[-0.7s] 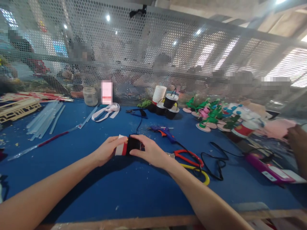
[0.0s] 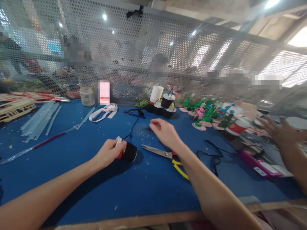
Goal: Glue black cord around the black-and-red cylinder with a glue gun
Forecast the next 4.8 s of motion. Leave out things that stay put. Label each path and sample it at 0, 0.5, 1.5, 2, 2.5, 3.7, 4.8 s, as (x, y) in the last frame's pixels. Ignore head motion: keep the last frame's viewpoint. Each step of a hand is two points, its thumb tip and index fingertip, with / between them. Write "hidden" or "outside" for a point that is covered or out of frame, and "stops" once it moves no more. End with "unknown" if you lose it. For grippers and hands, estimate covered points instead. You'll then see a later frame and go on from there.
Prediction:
black-and-red cylinder cup: (127, 151) (125, 148) (122, 145) (122, 144) (122, 145) stops
blue glue gun: (158, 130) (159, 123) (143, 150) (141, 154) (145, 150) (144, 151) (148, 139)
left hand: (128, 141)/(122, 153) (125, 139)/(118, 152) (120, 135)/(119, 147) (120, 134)/(119, 147) (122, 136)/(120, 148) (122, 138)/(117, 151) (123, 139)/(121, 152)
right hand: (151, 126)/(150, 123) (162, 130)/(162, 125) (143, 154)/(144, 157) (144, 158)/(145, 161) (145, 155)/(146, 158) (147, 155)/(149, 160) (145, 146)/(149, 152)

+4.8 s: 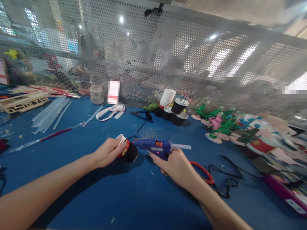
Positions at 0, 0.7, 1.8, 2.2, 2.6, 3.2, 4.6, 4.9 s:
black-and-red cylinder cup: (128, 150) (126, 149) (126, 148) (127, 149) (127, 149) (132, 156) (134, 164) (134, 164)
blue glue gun: (156, 146) (153, 154) (151, 159) (173, 132) (167, 130) (172, 137) stops
left hand: (127, 143)/(124, 156) (126, 139)/(122, 154) (126, 139)/(122, 153) (127, 140)/(118, 154) (126, 140)/(116, 152) (130, 150)/(121, 163) (129, 150)/(116, 163) (129, 152)/(116, 165)
right hand: (151, 154)/(155, 160) (152, 160)/(155, 166) (151, 163)/(153, 169) (165, 140)/(168, 141) (166, 130)/(171, 136) (130, 136)/(130, 143) (138, 139)/(141, 146) (135, 142)/(138, 149)

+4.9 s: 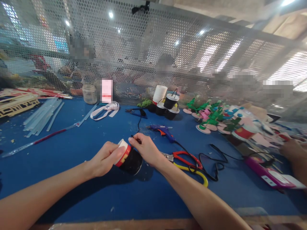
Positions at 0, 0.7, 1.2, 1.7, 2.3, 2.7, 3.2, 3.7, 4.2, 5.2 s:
black-and-red cylinder cup: (129, 158) (128, 161) (128, 149) (123, 150) (127, 151) (126, 150) (125, 147) stops
blue glue gun: (163, 130) (163, 130) (163, 130) (163, 130) (163, 130) (162, 128) (153, 141) (146, 156) (145, 163) (145, 165)
left hand: (124, 147)/(112, 160) (122, 150)/(112, 163) (121, 144)/(121, 155) (126, 138)/(126, 145) (128, 143)/(124, 153) (125, 141)/(117, 152) (123, 139)/(118, 149) (123, 137)/(123, 149) stops
right hand: (129, 138)/(133, 145) (126, 143)/(130, 149) (133, 133)/(127, 143) (123, 160)/(123, 140) (156, 128)/(156, 123) (164, 134)/(164, 130) (149, 149)/(150, 152) (147, 162)/(147, 165) (149, 170)/(144, 166) (150, 169)/(147, 170)

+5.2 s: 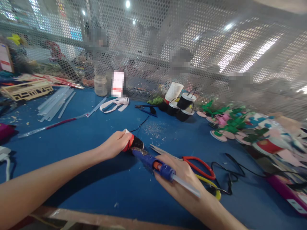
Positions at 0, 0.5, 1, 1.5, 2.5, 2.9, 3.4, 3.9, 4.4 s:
blue glue gun: (155, 165) (153, 166) (161, 158) (159, 162) (167, 151) (161, 159) (156, 165) (167, 152) (168, 148)
left hand: (132, 132)/(130, 145) (132, 133)/(129, 144) (133, 136)/(129, 147) (133, 136)/(128, 148) (134, 138)/(125, 150) (132, 136)/(126, 147) (133, 133)/(132, 146) (134, 138)/(125, 149) (134, 139)/(127, 150)
right hand: (159, 170)/(156, 169) (158, 171)/(154, 170) (161, 161)/(160, 167) (161, 165)/(161, 170) (165, 157)/(166, 165) (161, 164)/(160, 169) (158, 171)/(156, 171) (166, 158)/(162, 161) (164, 158)/(161, 162)

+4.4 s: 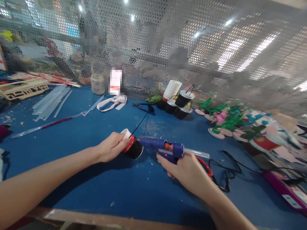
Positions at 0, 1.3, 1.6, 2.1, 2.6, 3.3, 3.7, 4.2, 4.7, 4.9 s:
black-and-red cylinder cup: (132, 146) (129, 142) (130, 142) (131, 143) (134, 147) (131, 148) (132, 150) (136, 152) stops
blue glue gun: (165, 147) (163, 153) (178, 123) (168, 131) (174, 131) stops
black cord: (141, 121) (141, 121) (141, 121) (141, 121) (144, 120) (145, 130) (145, 130) (146, 124) (147, 121) (147, 121)
left hand: (131, 138)/(123, 149) (129, 132)/(125, 144) (128, 132)/(120, 143) (128, 134)/(120, 144) (132, 136)/(124, 148) (132, 133)/(126, 145) (133, 135)/(126, 146) (135, 139)/(125, 151) (133, 143)/(121, 154) (133, 144)/(120, 155)
right hand: (161, 156)/(158, 160) (157, 160)/(159, 163) (173, 127)/(175, 133) (157, 125)/(158, 133) (139, 124)/(139, 129) (147, 121)/(147, 127) (148, 121)/(147, 127) (143, 123)/(145, 131) (137, 128)/(140, 136) (135, 130)/(139, 138)

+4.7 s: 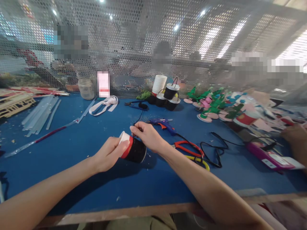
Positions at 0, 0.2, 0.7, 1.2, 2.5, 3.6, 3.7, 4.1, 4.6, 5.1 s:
black-and-red cylinder cup: (133, 149) (133, 149) (130, 136) (130, 145) (129, 146) (127, 143) stops
blue glue gun: (164, 124) (164, 124) (164, 124) (164, 124) (161, 119) (153, 138) (153, 139) (150, 146) (148, 152) (149, 151)
left hand: (128, 141)/(118, 153) (128, 142)/(118, 154) (126, 139)/(129, 146) (130, 140)/(124, 149) (128, 137)/(121, 150) (124, 133)/(120, 146) stops
right hand: (131, 127)/(134, 134) (129, 129)/(134, 136) (135, 125)/(128, 134) (129, 158)/(125, 133) (166, 124)/(166, 119) (149, 145)/(149, 147) (149, 145)/(149, 147) (149, 150)/(151, 154) (149, 153)/(150, 157) (149, 152)/(149, 156)

